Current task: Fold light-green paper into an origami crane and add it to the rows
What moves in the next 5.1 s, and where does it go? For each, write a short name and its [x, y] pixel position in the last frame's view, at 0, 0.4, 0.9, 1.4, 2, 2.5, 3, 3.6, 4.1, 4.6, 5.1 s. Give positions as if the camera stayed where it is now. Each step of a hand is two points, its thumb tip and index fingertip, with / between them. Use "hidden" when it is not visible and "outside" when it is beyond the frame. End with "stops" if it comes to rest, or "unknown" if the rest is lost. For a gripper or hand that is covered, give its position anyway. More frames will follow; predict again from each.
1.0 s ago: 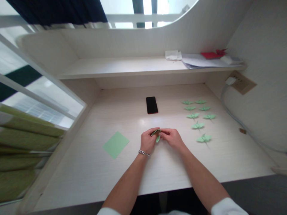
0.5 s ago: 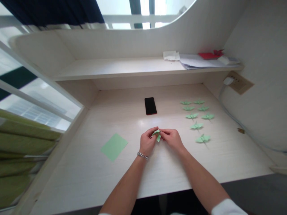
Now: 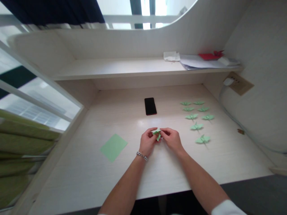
left hand: [160, 134]/[158, 129] [160, 134]/[158, 129] [163, 136]/[159, 129] [164, 137]/[160, 129] [164, 137]/[160, 129] [163, 138]/[161, 129] [161, 136]/[161, 132] [162, 137]/[162, 137] [160, 134]/[160, 133] stops

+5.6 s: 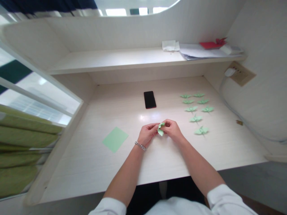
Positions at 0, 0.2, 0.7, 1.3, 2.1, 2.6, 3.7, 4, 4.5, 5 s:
left hand: [159, 127]/[161, 124] [158, 127]/[161, 124] [159, 127]/[161, 124] [159, 126]/[159, 125] [160, 126]/[159, 125] [160, 126]/[160, 124] [163, 129]/[159, 122] [164, 132]/[160, 121] [163, 129]/[159, 121] [159, 127]/[158, 125]
right hand: [159, 127]/[162, 127] [159, 127]/[161, 127] [159, 127]/[160, 127] [160, 127]/[160, 126] [160, 125]/[160, 126] [160, 126]/[160, 125] [160, 123]/[161, 123] [162, 122]/[163, 121] [162, 122]/[162, 121] [160, 126]/[161, 125]

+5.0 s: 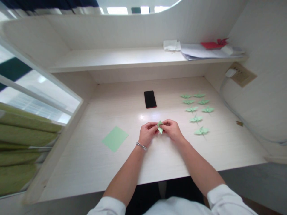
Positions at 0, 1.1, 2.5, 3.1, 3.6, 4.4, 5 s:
folded light-green origami paper: [160, 127] [159, 131] [159, 129] [159, 130] [159, 132] [158, 133] [159, 130]
left hand: [159, 127]/[158, 125] [159, 127]/[159, 127] [159, 127]/[158, 127] [159, 128]/[157, 128] [159, 130]/[157, 129] [153, 123]/[152, 124] [156, 126]/[157, 125]
right hand: [160, 126]/[161, 125] [158, 129]/[158, 131] [159, 128]/[159, 129] [158, 129]/[158, 130] [158, 130]/[159, 132] [158, 134]/[159, 136] [158, 129]/[158, 130]

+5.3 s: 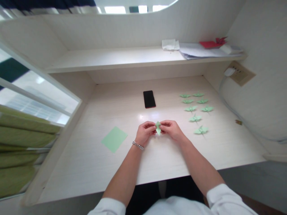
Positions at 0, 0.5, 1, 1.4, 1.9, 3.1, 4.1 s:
right hand: [160, 127]/[158, 125] [160, 127]/[159, 125] [161, 124]/[162, 120] [161, 123]/[161, 123] [160, 125]/[160, 126] stops

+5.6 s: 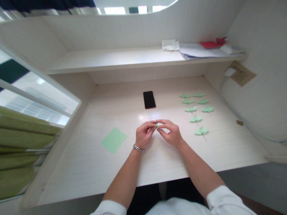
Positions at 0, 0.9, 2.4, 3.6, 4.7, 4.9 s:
right hand: [159, 130]/[157, 128] [158, 128]/[159, 125] [160, 125]/[163, 124] [158, 128]/[159, 128] [157, 128]/[159, 130] [157, 130]/[159, 131]

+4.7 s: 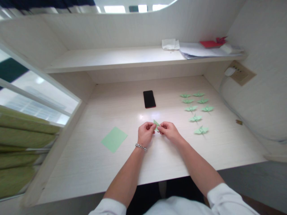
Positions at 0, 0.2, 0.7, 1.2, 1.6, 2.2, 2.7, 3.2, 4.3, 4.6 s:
right hand: [157, 127]/[159, 130] [157, 129]/[159, 131] [159, 125]/[159, 127] [160, 124]/[160, 126] [159, 125]/[158, 121] [159, 124]/[159, 121] [161, 124]/[162, 124] [158, 126]/[161, 125] [160, 123]/[159, 123] [160, 124]/[159, 122]

